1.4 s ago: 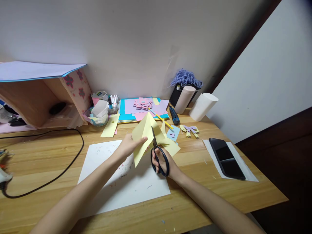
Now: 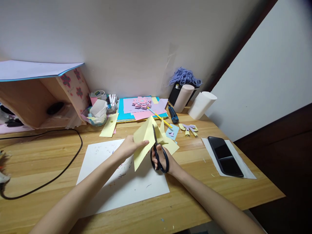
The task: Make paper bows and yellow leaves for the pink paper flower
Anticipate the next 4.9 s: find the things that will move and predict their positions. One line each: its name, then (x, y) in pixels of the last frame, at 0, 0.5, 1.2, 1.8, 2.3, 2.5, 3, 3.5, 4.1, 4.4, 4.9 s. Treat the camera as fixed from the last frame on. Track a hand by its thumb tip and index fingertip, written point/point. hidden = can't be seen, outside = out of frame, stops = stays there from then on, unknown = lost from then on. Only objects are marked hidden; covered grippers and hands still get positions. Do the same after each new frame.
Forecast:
black-handled scissors: (157, 148) (157, 148) (158, 147) (159, 147) (160, 146) (160, 145) (161, 145) (162, 145) (163, 140) (167, 138) (173, 127)
creased yellow leaf-shaped paper: (144, 138) (145, 139) (145, 140) (147, 142) (147, 143) (147, 144) (148, 145) (148, 145) (145, 141) (148, 142) (149, 137)
left hand: (149, 141)/(148, 140) (151, 142)/(149, 140) (151, 144)/(150, 142) (152, 146)/(150, 145) (152, 146)/(151, 145) (153, 147)/(151, 146) (153, 148)/(152, 147) (154, 149)/(152, 149) (152, 143)/(150, 140) (154, 152)/(154, 147) (142, 139)/(135, 144)
right hand: (157, 144)/(151, 153) (157, 144)/(152, 154) (158, 143)/(153, 154) (158, 143)/(155, 155) (159, 142)/(156, 155) (159, 141)/(156, 155) (161, 141)/(156, 154) (162, 140)/(156, 152) (156, 138)/(159, 146) (159, 137)/(159, 142) (169, 130)/(172, 133)

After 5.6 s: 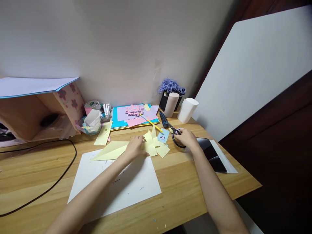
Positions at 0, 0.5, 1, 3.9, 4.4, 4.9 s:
black-handled scissors: (175, 135) (180, 139) (175, 145) (172, 146) stops
creased yellow leaf-shaped paper: (111, 151) (111, 151) (111, 151) (114, 152) (119, 155) (121, 152)
jagged yellow paper scrap: (150, 144) (146, 140) (141, 148) hidden hidden hidden
left hand: (149, 154)/(145, 141) (144, 143)/(139, 146) (140, 150)/(137, 151) (110, 151)/(107, 149) (118, 150)/(118, 148) (124, 163)/(123, 164)
right hand: (174, 135)/(177, 137) (179, 140)/(182, 142) (173, 146)/(177, 144) unknown

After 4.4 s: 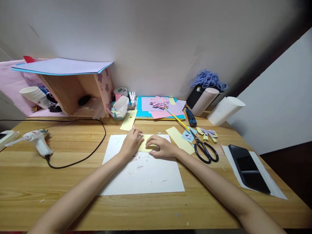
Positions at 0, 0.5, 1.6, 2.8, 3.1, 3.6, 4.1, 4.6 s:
creased yellow leaf-shaped paper: (146, 143) (148, 141) (147, 142) (151, 141) (152, 148) (151, 156) (152, 157) (153, 157)
left hand: (143, 138)/(143, 136) (149, 151)/(147, 151) (147, 150)/(148, 145) (149, 151)/(149, 149) (149, 147)/(149, 149) (148, 147)/(149, 148) (145, 148)/(146, 151) (148, 152)/(145, 155)
right hand: (152, 152)/(148, 150) (153, 151)/(153, 152) (152, 150)/(151, 150) (154, 150)/(152, 153) (155, 145)/(154, 146) (153, 146)/(153, 147) (153, 147)/(153, 150) (154, 149)/(158, 152)

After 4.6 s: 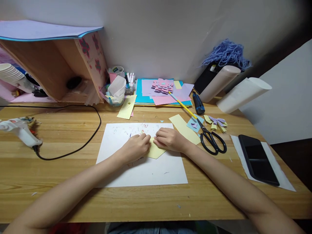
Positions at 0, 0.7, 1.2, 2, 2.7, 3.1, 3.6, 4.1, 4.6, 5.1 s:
creased yellow leaf-shaped paper: (155, 149) (154, 148) (154, 148) (152, 142) (149, 131) stops
left hand: (149, 142)/(145, 146) (149, 139)/(147, 139) (149, 140)/(147, 139) (150, 136)/(150, 137) (148, 140)/(148, 142) (148, 140)/(147, 142) (148, 140)/(147, 142) (147, 139)/(145, 142) (144, 140)/(146, 138) (144, 140)/(148, 141)
right hand: (155, 140)/(159, 143) (155, 137)/(157, 138) (155, 139)/(156, 138) (157, 136)/(156, 133) (154, 140)/(153, 142) (153, 140)/(155, 140) (153, 139)/(155, 140) (153, 138)/(155, 139) stops

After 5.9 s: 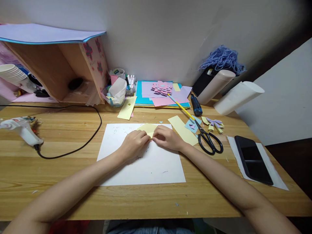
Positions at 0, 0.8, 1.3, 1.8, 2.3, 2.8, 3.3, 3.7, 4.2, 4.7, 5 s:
creased yellow leaf-shaped paper: (150, 130) (153, 142) (152, 149) (153, 149) (155, 149) (155, 148) (154, 150) (153, 152) (152, 145) (150, 133) (150, 133)
left hand: (149, 140)/(148, 141) (151, 135)/(150, 139) (148, 139)/(148, 142) (143, 141)/(144, 144) (143, 148)/(144, 152) (143, 151)/(147, 146) (142, 145)/(143, 147) (148, 144)/(146, 144) (149, 138)/(149, 139) (148, 141)/(148, 143) (150, 140)/(146, 142)
right hand: (155, 138)/(154, 139) (157, 137)/(156, 138) (155, 139)/(154, 141) (155, 139)/(154, 142) (159, 140)/(161, 143) (161, 138)/(166, 142) (152, 141)/(154, 142) (154, 143)/(154, 143) (157, 138)/(155, 139) (155, 141)/(155, 143) (154, 140)/(155, 141)

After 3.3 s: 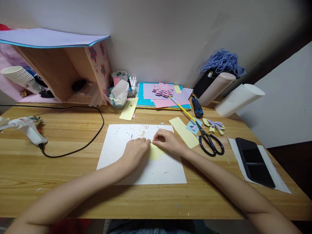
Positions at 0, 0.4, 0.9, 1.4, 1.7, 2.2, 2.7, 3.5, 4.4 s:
creased yellow leaf-shaped paper: (155, 151) (154, 153) (154, 146) (152, 133) (152, 134) (152, 134) (153, 134) (154, 135) (156, 134)
left hand: (144, 145)/(145, 148) (150, 144)/(148, 144) (151, 139)/(150, 140) (150, 141)/(149, 144) (152, 141)/(148, 143) (150, 140)/(144, 143) (148, 141)/(143, 141) (143, 142)/(142, 139) (152, 140)/(151, 140)
right hand: (154, 142)/(155, 143) (156, 144)/(156, 144) (158, 139)/(157, 140) (157, 141)/(156, 144) (156, 141)/(157, 141) (157, 139)/(160, 141) (160, 139)/(164, 140) (168, 139)/(170, 138) (164, 136)/(163, 134)

